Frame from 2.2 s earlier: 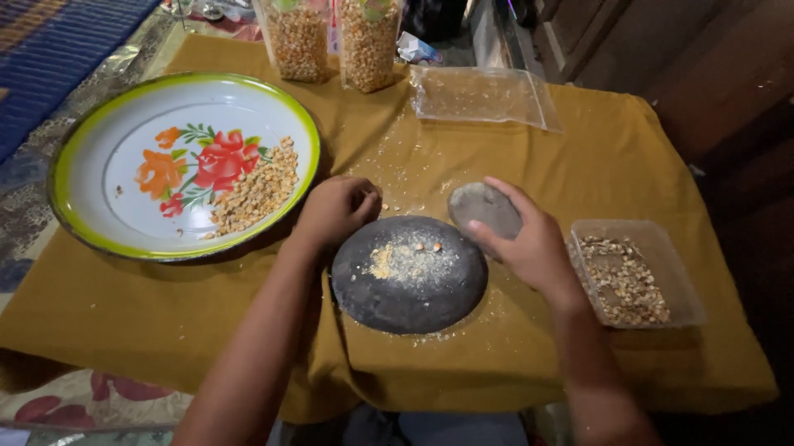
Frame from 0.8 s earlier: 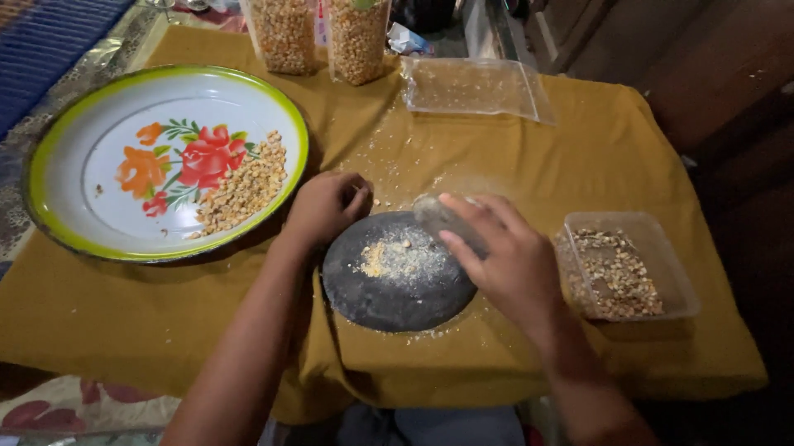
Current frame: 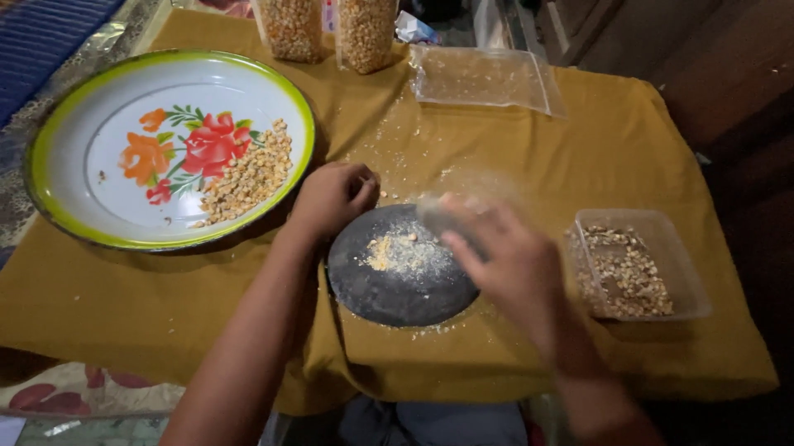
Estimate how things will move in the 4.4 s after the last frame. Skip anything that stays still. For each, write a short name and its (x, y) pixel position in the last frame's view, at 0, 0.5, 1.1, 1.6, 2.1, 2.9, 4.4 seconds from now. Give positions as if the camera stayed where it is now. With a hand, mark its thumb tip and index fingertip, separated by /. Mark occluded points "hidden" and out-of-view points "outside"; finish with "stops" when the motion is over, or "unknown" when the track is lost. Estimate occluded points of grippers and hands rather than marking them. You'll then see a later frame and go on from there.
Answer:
small grey oval stone: (454, 223) (468, 210) (466, 215) (421, 223) (423, 216) (418, 218) (490, 189)
right hand: (439, 236)/(436, 203) (460, 222)/(467, 183) (460, 224)/(466, 184) (410, 234)/(404, 200) (416, 229)/(410, 191) (412, 231)/(401, 192) (498, 180)/(511, 167)

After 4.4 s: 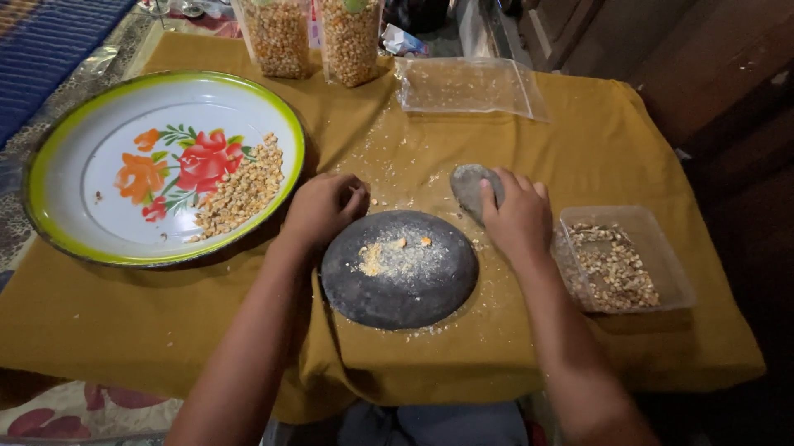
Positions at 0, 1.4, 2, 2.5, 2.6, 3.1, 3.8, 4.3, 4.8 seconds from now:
yellow corn kernel: (402, 243) hidden hidden hidden hidden (199, 223) hidden hidden hidden
yellow corn kernel: (426, 242) (424, 243) (426, 245) (417, 240) (391, 236) hidden hidden hidden hidden
left hand: (365, 194)/(364, 191) (402, 252)/(398, 244) (394, 251)/(391, 242) (389, 251)/(382, 246) (360, 243)/(355, 236) (203, 224)/(197, 222) (318, 212)/(320, 205) (376, 187)/(376, 193) (378, 188)/(378, 195)
right hand: (483, 185)/(495, 171) (429, 248)/(423, 241) (433, 247)/(426, 245) (424, 246)/(420, 243) (402, 244)/(396, 241) (247, 224)/(249, 221) (429, 157)/(425, 151) (484, 176)/(487, 174) (488, 174)/(487, 174)

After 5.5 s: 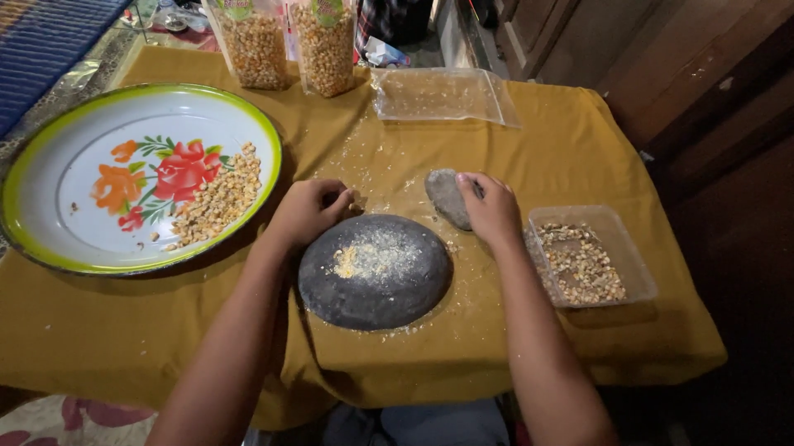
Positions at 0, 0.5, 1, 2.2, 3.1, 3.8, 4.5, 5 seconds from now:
left hand: (354, 194)/(351, 202) (406, 196)/(406, 188) (566, 268)/(556, 255) (580, 263)/(574, 265) (584, 264)/(582, 265) (561, 260)/(551, 261) (378, 258)/(376, 257) (355, 202)/(359, 200)
right hand: (461, 179)/(461, 179) (463, 168)/(471, 151) (588, 256)/(586, 253) (593, 274)/(590, 276) (583, 296)/(585, 292) (593, 257)/(589, 256) (403, 242)/(391, 242) (461, 189)/(454, 181)

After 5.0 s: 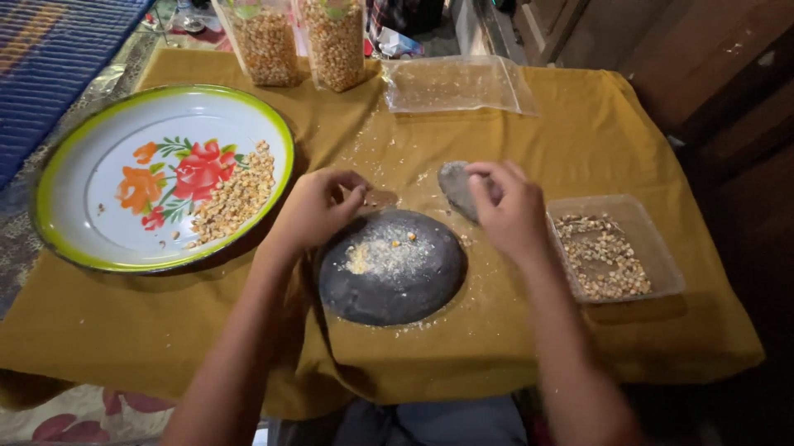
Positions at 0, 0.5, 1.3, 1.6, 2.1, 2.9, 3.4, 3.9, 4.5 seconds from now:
small grey oval stone: (465, 191) (464, 189) (463, 188) (461, 180) (412, 217) (429, 207) (448, 228) (447, 230) (437, 228)
right hand: (472, 181)/(465, 172) (455, 203)/(473, 164) (444, 214)/(473, 165) (441, 202)/(469, 144) (410, 229)/(399, 191) (424, 219)/(424, 175) (446, 242)/(436, 206) (444, 241)/(428, 210) (439, 239)/(428, 206)

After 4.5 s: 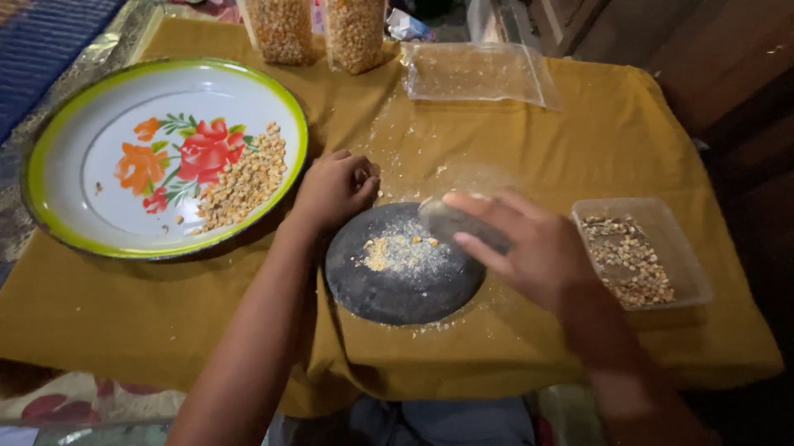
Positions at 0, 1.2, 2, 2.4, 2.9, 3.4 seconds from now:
small grey oval stone: (462, 225) (464, 217) (430, 218) (426, 223) stops
right hand: (464, 237)/(454, 201) (461, 231)/(455, 188) (424, 229)/(415, 190) (423, 237)/(405, 202) (417, 241)/(398, 206) (416, 235)/(405, 201)

